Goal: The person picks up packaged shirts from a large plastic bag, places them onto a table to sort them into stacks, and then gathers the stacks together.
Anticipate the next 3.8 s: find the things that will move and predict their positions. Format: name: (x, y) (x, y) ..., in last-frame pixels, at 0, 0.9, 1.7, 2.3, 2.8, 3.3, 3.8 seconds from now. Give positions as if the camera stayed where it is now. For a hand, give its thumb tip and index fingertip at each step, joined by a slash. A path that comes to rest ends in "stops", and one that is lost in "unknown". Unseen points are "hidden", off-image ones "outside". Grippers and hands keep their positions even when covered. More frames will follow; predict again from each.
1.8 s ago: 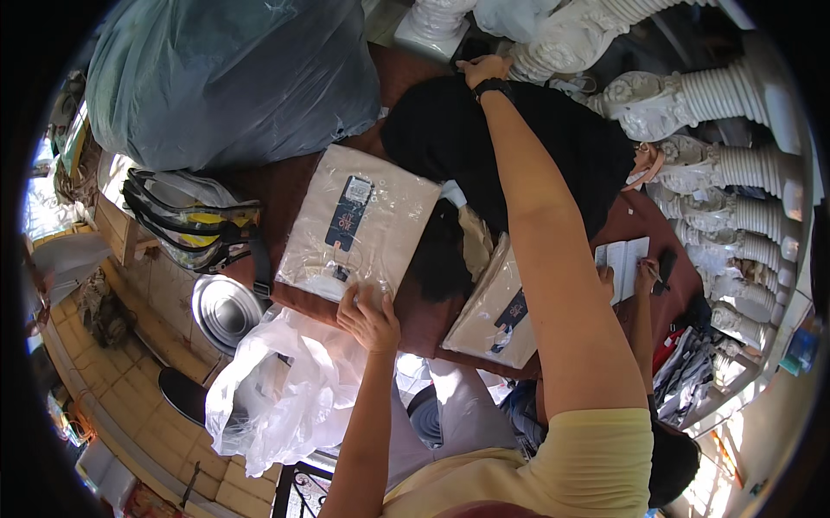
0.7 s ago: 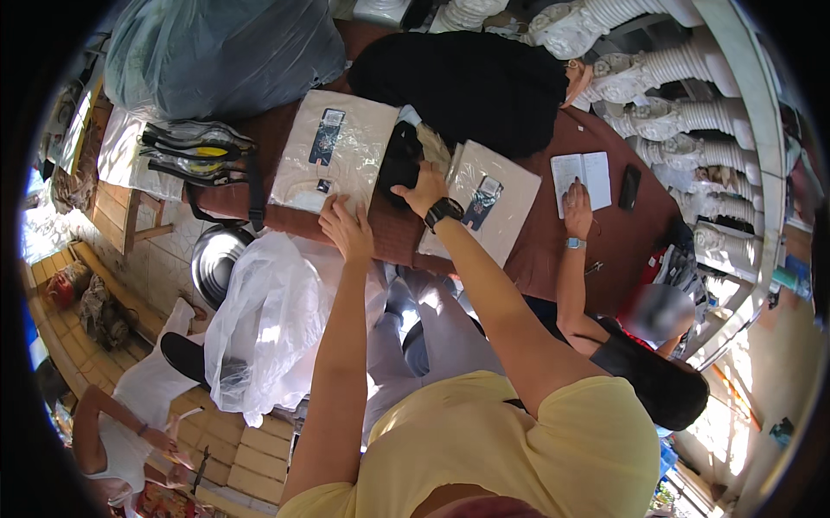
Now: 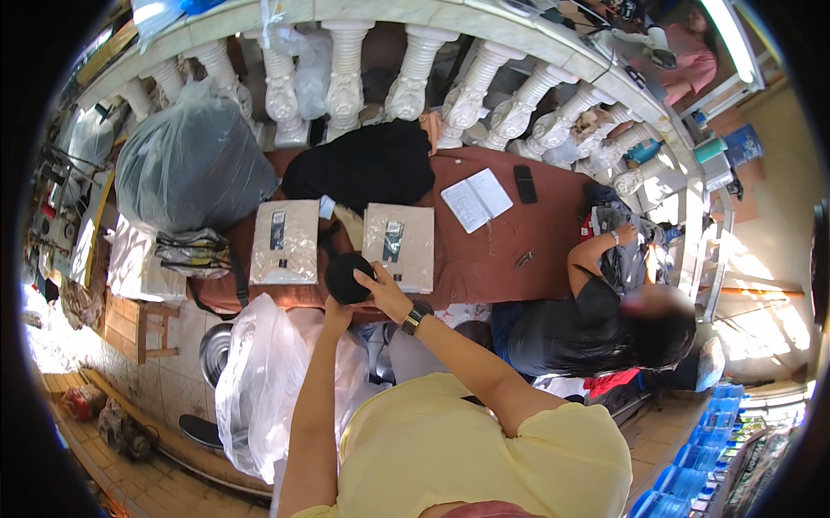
small black cloth bundle: (348, 277) (335, 208) (340, 216) stops
large translucent white plastic bag: (275, 382) (275, 382) (289, 383) (296, 391) (305, 389) stops
left hand: (357, 294)/(349, 281) (308, 247)/(286, 227) (296, 423)/(274, 407) (318, 409)/(304, 400) (308, 410)/(302, 409) (303, 412)/(294, 411) (302, 415)/(293, 411)
right hand: (358, 272)/(357, 267) (348, 201)/(349, 203) (304, 401)/(294, 390) (342, 379)/(335, 372) (303, 372)/(299, 367) (307, 383)/(302, 382) (309, 386)/(299, 385)

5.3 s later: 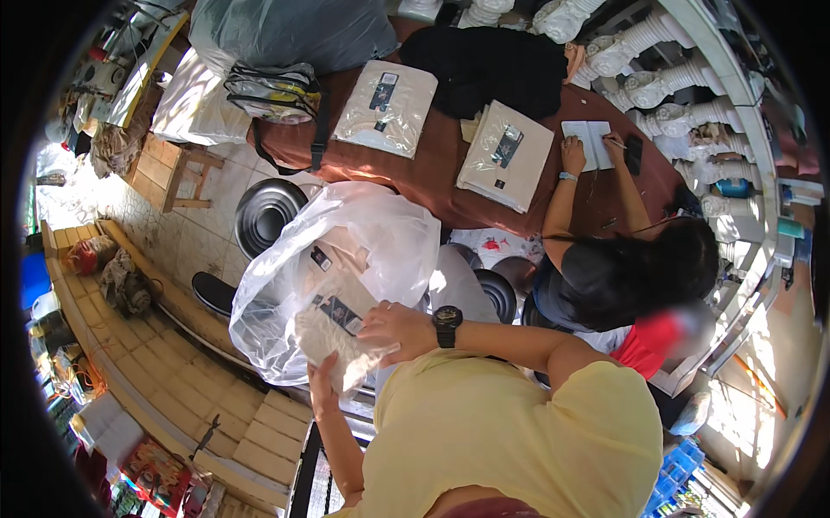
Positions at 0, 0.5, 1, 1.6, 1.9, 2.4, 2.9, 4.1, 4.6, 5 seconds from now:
stack of packaged beige shirts: (385, 107) (385, 107) (385, 114) (374, 134) (380, 125) stops
packaged beige shirt: (341, 329) (394, 186) (500, 91) (480, 71) (425, 49) (416, 54) stops
left hand: (334, 355)/(327, 345) (351, 230)/(329, 197) (366, 146)/(364, 156) (365, 163)/(358, 168) (373, 172)/(357, 159) (390, 267)/(364, 250) (392, 273)/(376, 257) (384, 355)/(384, 353) (374, 385)/(374, 386) (358, 380)/(363, 379)
right hand: (383, 351)/(366, 332) (429, 206)/(425, 180) (517, 112)/(523, 102) (495, 83)/(501, 71) (462, 26)/(464, 16) (390, 203)/(388, 184) (410, 238)/(407, 226) (463, 287)/(469, 267) (456, 295)/(454, 281) (496, 312)/(495, 308)

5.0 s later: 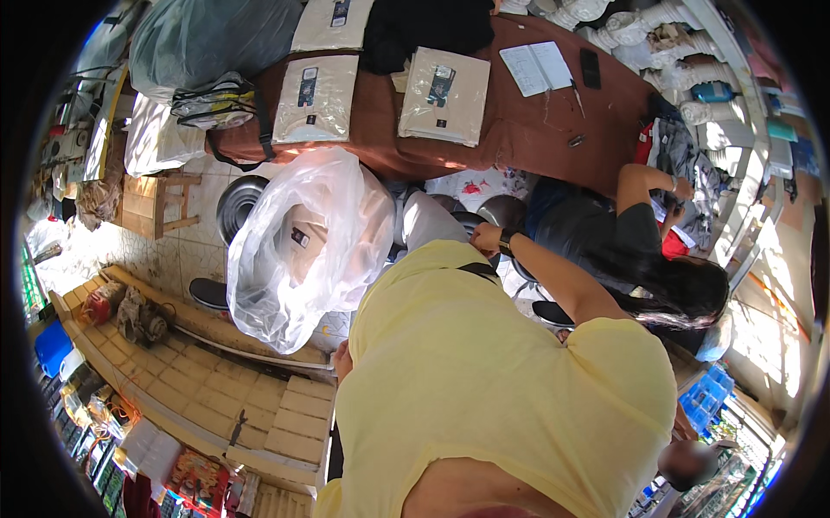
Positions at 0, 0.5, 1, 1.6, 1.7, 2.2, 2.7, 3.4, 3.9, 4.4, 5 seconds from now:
packaged beige shirt: (306, 242) (306, 242) (306, 242) (306, 242) (306, 242) (323, 238) (316, 253) (313, 281) (299, 226) (318, 182) (325, 170)
left hand: (349, 342)/(354, 341) (352, 329)/(358, 328) (357, 338)/(362, 338) (351, 257)/(346, 260) (362, 262)/(353, 261) (351, 280)/(344, 277) (323, 289)/(316, 298) (311, 320)/(315, 310) (284, 268)/(292, 258) (303, 216)/(307, 209) (313, 196)/(309, 187)
right hand: (470, 250)/(469, 246) (452, 245)/(451, 234) (445, 230)/(444, 224) (326, 229)/(315, 225) (320, 236)/(316, 234) (332, 254)/(342, 250) (326, 256)/(322, 256) (368, 283)/(356, 273) (363, 228)/(345, 214) (387, 173)/(375, 162) (382, 170)/(376, 161)

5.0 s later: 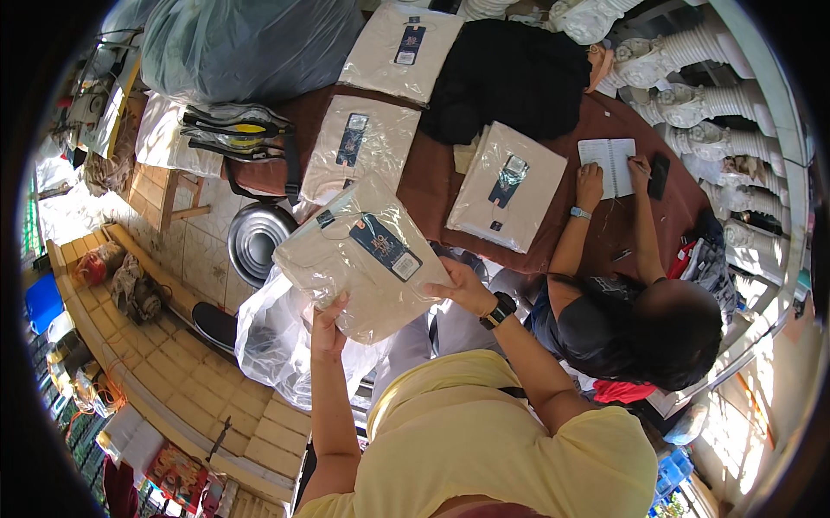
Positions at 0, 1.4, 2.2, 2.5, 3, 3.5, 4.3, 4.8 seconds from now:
large translucent white plastic bag: (305, 330) (305, 330) (305, 330) (305, 330) (328, 313) (324, 321) (321, 309) (321, 309)
packaged beige shirt: (362, 258) (522, 66) (515, 89) stops
packaged beige shirt: hidden hidden (319, 296) (319, 296) (331, 290) (337, 283) (321, 330) (339, 326)
left hand: (345, 297)/(341, 278) (329, 286)/(330, 271) (341, 314)/(331, 309) (358, 328)/(344, 313) (360, 335)/(348, 331) (336, 349)/(324, 342) (302, 356)/(308, 345) (285, 340)/(294, 320)
right hand: (427, 287)/(421, 266) (547, 71)/(549, 66) (479, 143)/(507, 120) (323, 337)/(319, 332) (348, 294)/(348, 286) (343, 296)/(357, 273) (340, 363)/(326, 340) (422, 332)/(389, 315)

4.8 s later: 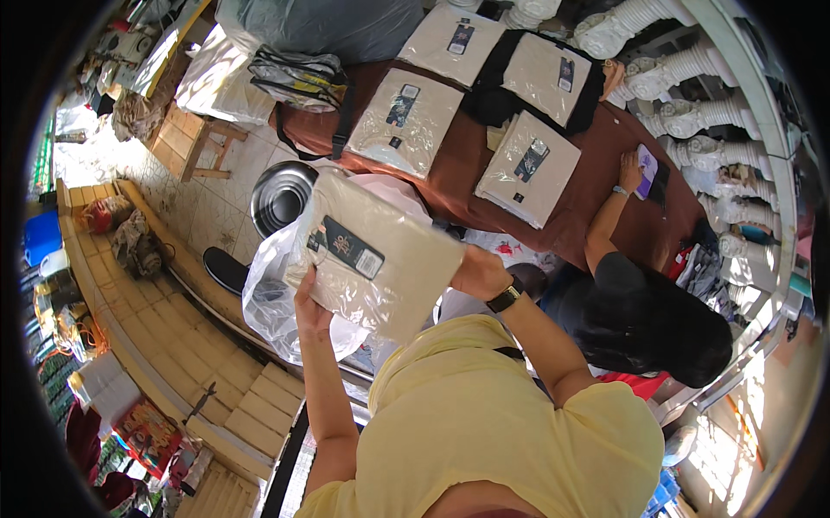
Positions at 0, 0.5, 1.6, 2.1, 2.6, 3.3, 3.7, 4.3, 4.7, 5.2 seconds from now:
stack of packaged beige shirts: (529, 168) (529, 168) (523, 171) (550, 199) (542, 195) (556, 192) stops
large translucent white plastic bag: (318, 275) (318, 275) (318, 275) (318, 275) (318, 275) (318, 275) (342, 264) (356, 275) (337, 281) (335, 286)
packaged beige shirt: (373, 255) (417, 217) (445, 163) (480, 168) (479, 160) (488, 158) stops
left hand: (311, 269)/(322, 253) (354, 227)/(361, 212) (427, 171)/(423, 157) (459, 162)/(457, 152) (445, 159)/(437, 132) (359, 282)/(350, 273) (383, 296)/(382, 281) (397, 313)/(381, 295) (379, 309)/(363, 296) (348, 276)/(356, 277)
right hand: (460, 255)/(427, 244) (467, 243)/(464, 221) (526, 197)/(526, 204) (556, 223)/(558, 225) (549, 219)/(561, 221) (378, 260)/(377, 241) (355, 288)/(355, 284) (358, 258)/(358, 257) (366, 229)/(362, 220) (362, 263)/(362, 258)

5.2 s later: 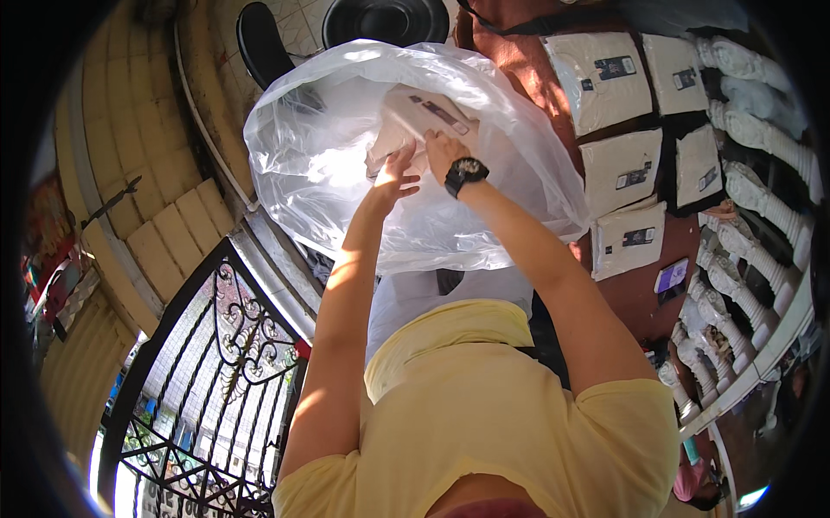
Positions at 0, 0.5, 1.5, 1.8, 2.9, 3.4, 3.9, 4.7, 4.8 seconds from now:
large translucent white plastic bag: (412, 155) (412, 155) (412, 155) (412, 155) (412, 155) (450, 176) (405, 147) (521, 176) (521, 176)
packaged beige shirt: (428, 123) (451, 249) (557, 234) (563, 222) (631, 185) (629, 172) stops
packaged beige shirt: hidden hidden hidden hidden (380, 149) (380, 149) (400, 131) (430, 215) (439, 216)
left hand: (412, 149)/(409, 153) (391, 221)/(410, 210) (530, 214)/(526, 197) (546, 205)/(538, 186) (636, 165)/(645, 135) (380, 183)/(380, 162) (368, 75)/(386, 43) (376, 178)/(385, 174) (380, 178)/(390, 172)
right hand: (433, 146)/(435, 140) (502, 227)/(524, 191) (588, 252)/(587, 234) (586, 241)/(585, 224) (626, 208)/(640, 208) (472, 168)/(468, 158) (419, 119)/(441, 116) (518, 292)/(503, 256) (529, 299)/(514, 263)

